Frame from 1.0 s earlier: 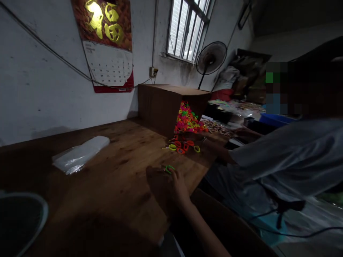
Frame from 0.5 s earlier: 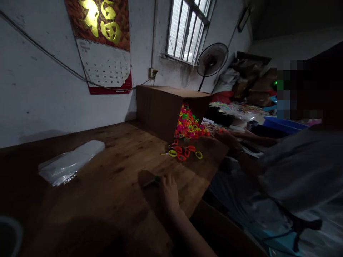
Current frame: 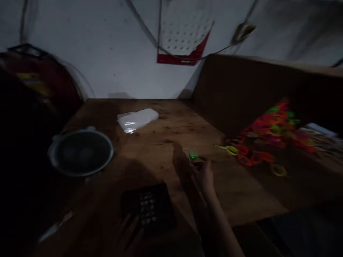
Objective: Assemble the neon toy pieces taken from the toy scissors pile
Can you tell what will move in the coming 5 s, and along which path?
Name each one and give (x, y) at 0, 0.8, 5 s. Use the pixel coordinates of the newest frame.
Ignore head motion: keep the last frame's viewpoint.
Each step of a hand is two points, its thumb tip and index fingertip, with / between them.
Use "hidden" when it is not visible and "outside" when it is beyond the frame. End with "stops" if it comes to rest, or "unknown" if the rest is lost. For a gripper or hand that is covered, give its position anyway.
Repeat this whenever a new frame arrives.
green toy watch: (193, 155) (143, 177) (131, 182)
yellow toy watch: (231, 150) (231, 150) (155, 205)
right hand: (189, 165)/(194, 159) (134, 187)/(137, 186) (145, 207)/(145, 202)

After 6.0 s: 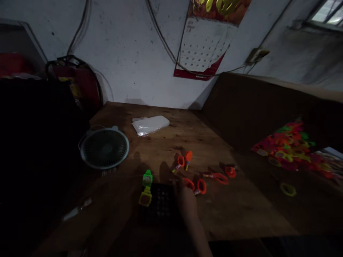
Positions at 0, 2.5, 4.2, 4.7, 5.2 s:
orange toy watch: (188, 184) (163, 212) stops
orange toy watch: (180, 161) (171, 169) (173, 173) stops
orange toy watch: (202, 186) (202, 186) (182, 194) (163, 188) (174, 190)
right hand: (174, 182)/(173, 177) (160, 173)/(159, 171) (163, 196)/(162, 193) (153, 197)/(147, 199) (191, 158)/(193, 155)

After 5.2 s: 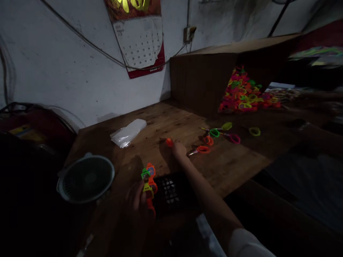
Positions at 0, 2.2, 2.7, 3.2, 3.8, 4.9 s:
orange toy watch: (169, 143) (153, 202) stops
orange toy watch: (203, 149) (195, 144) (165, 168) (153, 174) stops
orange toy watch: (208, 141) (208, 141) (208, 141) (208, 141) (194, 144) (162, 191)
left hand: (142, 193)/(143, 181) (153, 195)/(148, 177) (150, 175)/(142, 164) (148, 175)/(141, 165) unknown
right hand: (172, 145)/(173, 142) (190, 152)/(191, 148) (154, 177)/(155, 175) (150, 182)/(147, 179) (198, 144)/(195, 144) (155, 194)/(153, 195)

